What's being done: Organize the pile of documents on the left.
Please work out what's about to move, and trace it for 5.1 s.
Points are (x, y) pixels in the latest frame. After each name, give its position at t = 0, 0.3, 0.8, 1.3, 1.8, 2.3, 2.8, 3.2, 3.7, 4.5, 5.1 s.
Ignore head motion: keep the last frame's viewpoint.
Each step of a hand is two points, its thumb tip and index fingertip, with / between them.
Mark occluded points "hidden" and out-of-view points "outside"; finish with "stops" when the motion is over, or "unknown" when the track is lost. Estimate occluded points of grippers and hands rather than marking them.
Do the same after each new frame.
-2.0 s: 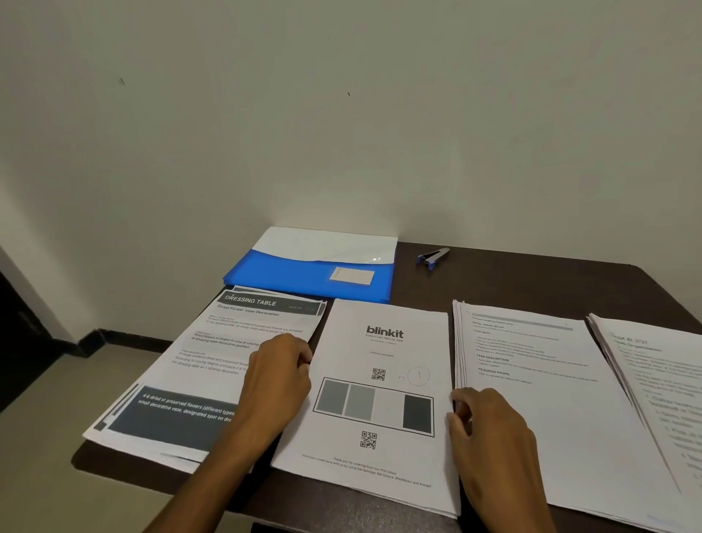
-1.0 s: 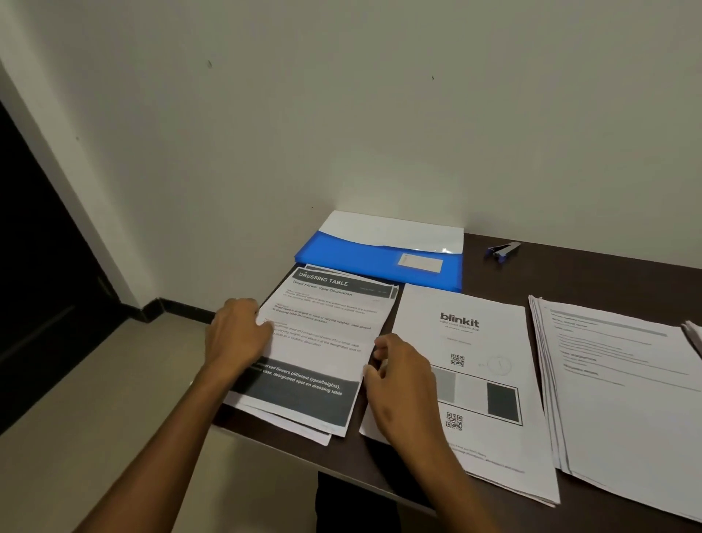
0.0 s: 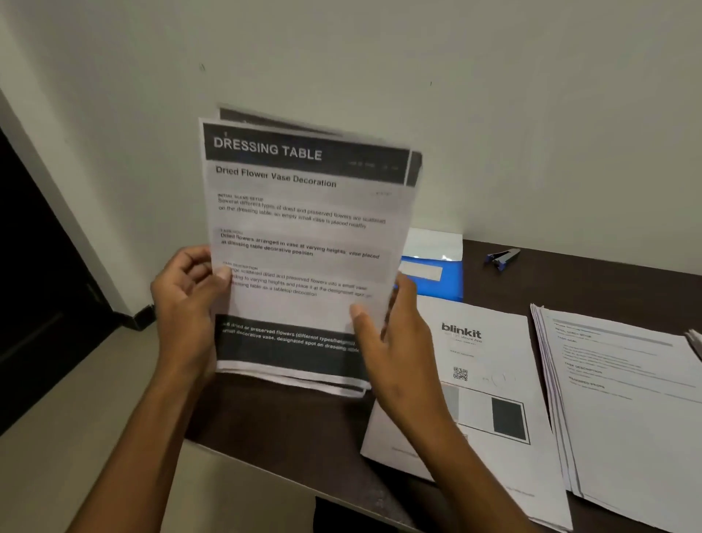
"Dressing Table" printed sheet: (302, 258) (299, 250) (329, 284) (328, 323) (334, 316) (340, 312) (343, 312) (370, 292) (493, 254) (349, 187) hidden
"Kitchen" printed sheet: hidden hidden hidden hidden (257, 324) (256, 313) (258, 312) (278, 318) (326, 303) (337, 314) (384, 310)
"3080 Wipe Desk" printed sheet: hidden hidden hidden hidden hidden hidden hidden (237, 267) (234, 253) (253, 258) (281, 311)
left hand: (225, 266)/(225, 255) (236, 267)/(250, 248) (259, 286)/(277, 276) (273, 332)/(284, 321) (272, 326)/(282, 309) (269, 326)/(280, 310) (266, 325)/(277, 308) (265, 323)/(275, 309) (265, 321)/(274, 304) (272, 324)/(282, 307) (268, 321)/(279, 310)
right hand: (353, 302)/(378, 274) (371, 288)/(373, 273) (396, 287)/(392, 284) (389, 342)/(397, 323) (397, 336)/(400, 328) (409, 332)/(405, 325) (414, 329)/(406, 322) (443, 318)/(432, 311) (542, 302)/(537, 290) (408, 319)/(398, 313) (441, 310)/(445, 307)

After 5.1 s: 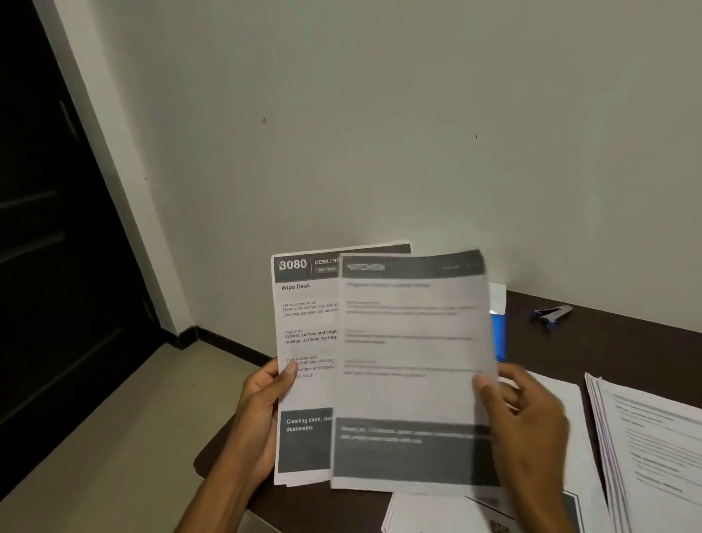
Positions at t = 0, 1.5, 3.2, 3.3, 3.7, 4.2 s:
"Dressing Table" printed sheet: hidden (382, 390) hidden (420, 267) (325, 318) hidden
"Kitchen" printed sheet: (415, 368) (469, 372) hidden (524, 331) (397, 368) (388, 300)
"3080 Wipe Desk" printed sheet: (310, 357) (313, 381) (358, 378) (357, 378) (309, 329) hidden
left hand: (297, 367)/(309, 356) (309, 370)/(317, 365) (302, 374)/(310, 357) (304, 373)/(313, 357) (315, 364)/(330, 343) (303, 302)/(321, 291)

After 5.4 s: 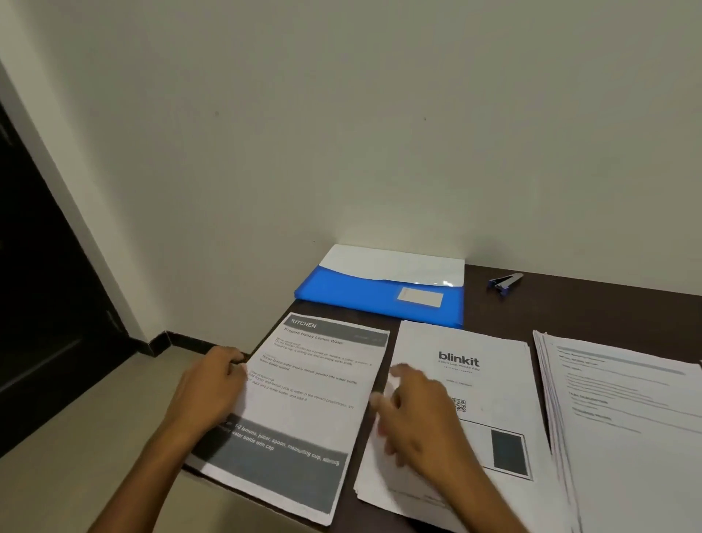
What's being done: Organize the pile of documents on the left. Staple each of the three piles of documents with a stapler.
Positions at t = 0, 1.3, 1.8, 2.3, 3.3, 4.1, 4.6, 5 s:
"Kitchen" printed sheet: (302, 401) (308, 397) (322, 378) (321, 384) (309, 405) stops
small blue and silver stapler: (505, 284) (506, 294) (444, 272) (388, 287) (509, 307) stops
left hand: (240, 361)/(249, 364) (286, 343)/(286, 335) (303, 314)/(300, 312) (302, 312)/(301, 314) (351, 312)/(345, 292) (310, 317)/(319, 306) (306, 317)/(312, 301) (309, 320)/(320, 306)
right hand: (374, 388)/(377, 369) (490, 303)/(506, 292) (436, 272)/(440, 265) (380, 285)/(383, 278) (513, 316)/(526, 296) (391, 339)/(394, 321) (367, 350)/(376, 332) (367, 349)/(384, 320)

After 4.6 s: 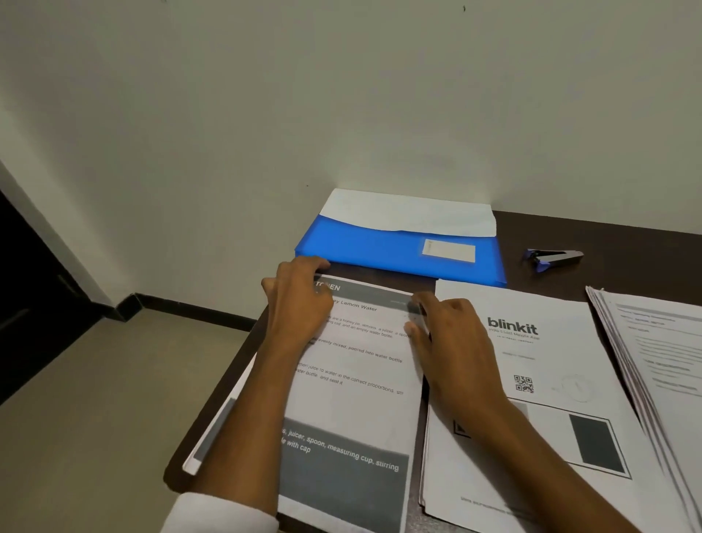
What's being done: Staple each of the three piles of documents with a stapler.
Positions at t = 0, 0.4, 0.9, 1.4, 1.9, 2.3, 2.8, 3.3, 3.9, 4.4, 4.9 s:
"Kitchen" printed sheet: (335, 390) (335, 390) (342, 379) (332, 379) (325, 381) (332, 380) (339, 382) (343, 388) (421, 415) stops
left hand: (319, 281)/(324, 260) (323, 283)/(334, 267) (321, 286)/(343, 259) (314, 264)/(324, 273) (312, 263)/(325, 268) (321, 271)/(331, 265) (346, 283)/(345, 250) (352, 291)/(348, 278) (388, 271)/(381, 256) (445, 335)/(446, 315) (442, 342)/(442, 320)
right hand: (405, 321)/(413, 297) (404, 319)/(421, 283) (397, 316)/(410, 265) (420, 310)/(430, 286) (407, 322)/(424, 291) (405, 322)/(411, 298) (403, 304)/(390, 269) (503, 278)/(497, 259) (588, 337)/(594, 314) (591, 337)/(593, 303) (655, 288)/(604, 283)

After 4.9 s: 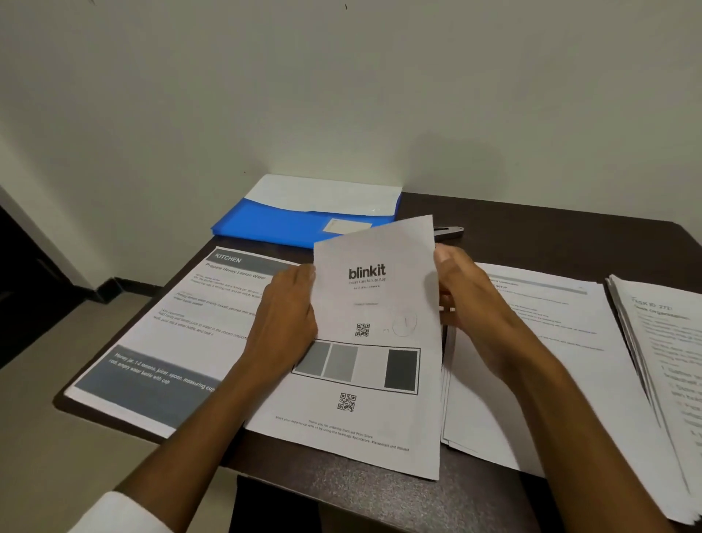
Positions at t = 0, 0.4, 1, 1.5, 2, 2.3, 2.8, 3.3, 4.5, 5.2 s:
small blue and silver stapler: (445, 232) (445, 232) (445, 232) (445, 232) (445, 232) (445, 232) (437, 234) (440, 225) (411, 251) (413, 253)
paper stack with blinkit cover: (358, 352) (341, 356) (360, 351) (351, 359) (359, 356) (359, 356) (359, 356) (359, 356) (357, 360) (361, 355)
left hand: (312, 302)/(311, 283) (313, 318)/(301, 306) (309, 302)/(312, 287) (336, 307)/(317, 301) (312, 303)/(312, 280) (312, 306)/(311, 275) (319, 275)/(314, 255) (338, 274)/(323, 264) (327, 249)/(344, 245) (333, 256)/(341, 241)
right hand: (438, 247)/(423, 246) (376, 267)/(369, 255) (411, 296)/(418, 293) (355, 210)/(346, 202) (430, 256)/(429, 240) (470, 277)/(471, 264) (454, 246)/(450, 218) (444, 232)/(447, 227) (416, 253)/(419, 239) (415, 255)/(416, 242)

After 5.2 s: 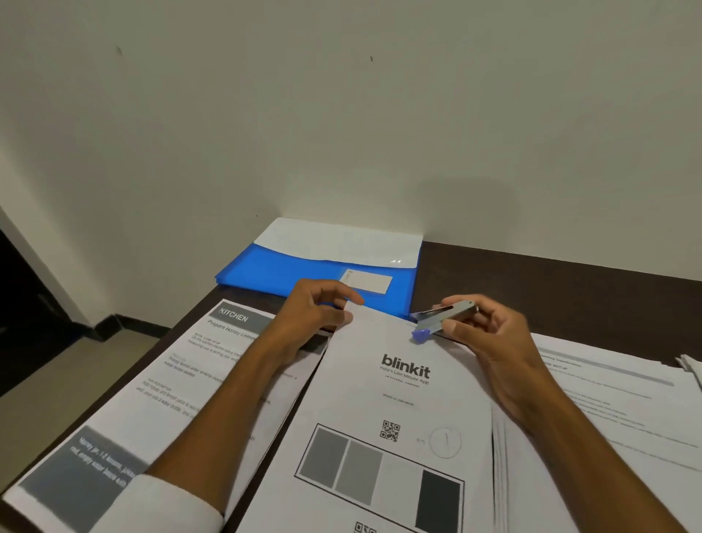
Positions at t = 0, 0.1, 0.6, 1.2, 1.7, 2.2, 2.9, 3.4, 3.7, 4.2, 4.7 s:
"Kitchen" printed sheet: (170, 409) (170, 409) (170, 409) (170, 409) (170, 409) (170, 409) (170, 409) (170, 409) (170, 409) (170, 409) (182, 438)
small blue and silver stapler: (442, 319) (438, 320) (376, 301) (377, 308) (381, 305) (383, 309) (384, 305) (388, 306) (401, 302) (375, 292) (286, 301)
paper stack with blinkit cover: (382, 451) (384, 450) (385, 452) (382, 453) (386, 458) (385, 459) (384, 463) stops
left hand: (349, 319)/(359, 303) (349, 319)/(358, 304) (345, 320)/(349, 306) (348, 316)/(350, 305) (353, 318)/(353, 306) (352, 319)/(354, 306) (384, 334)/(370, 328) (386, 334)/(380, 311) (351, 318)/(366, 300) (205, 316)/(194, 303) (209, 325)/(195, 314)
right hand: (447, 324)/(447, 307) (444, 327)/(445, 307) (389, 305)/(388, 291) (389, 312)/(388, 295) (391, 305)/(391, 294) (391, 306)/(392, 296) (387, 307)/(387, 297) (397, 304)/(399, 285) (408, 297)/(421, 274) (378, 286)/(395, 262) (293, 297)/(304, 278)

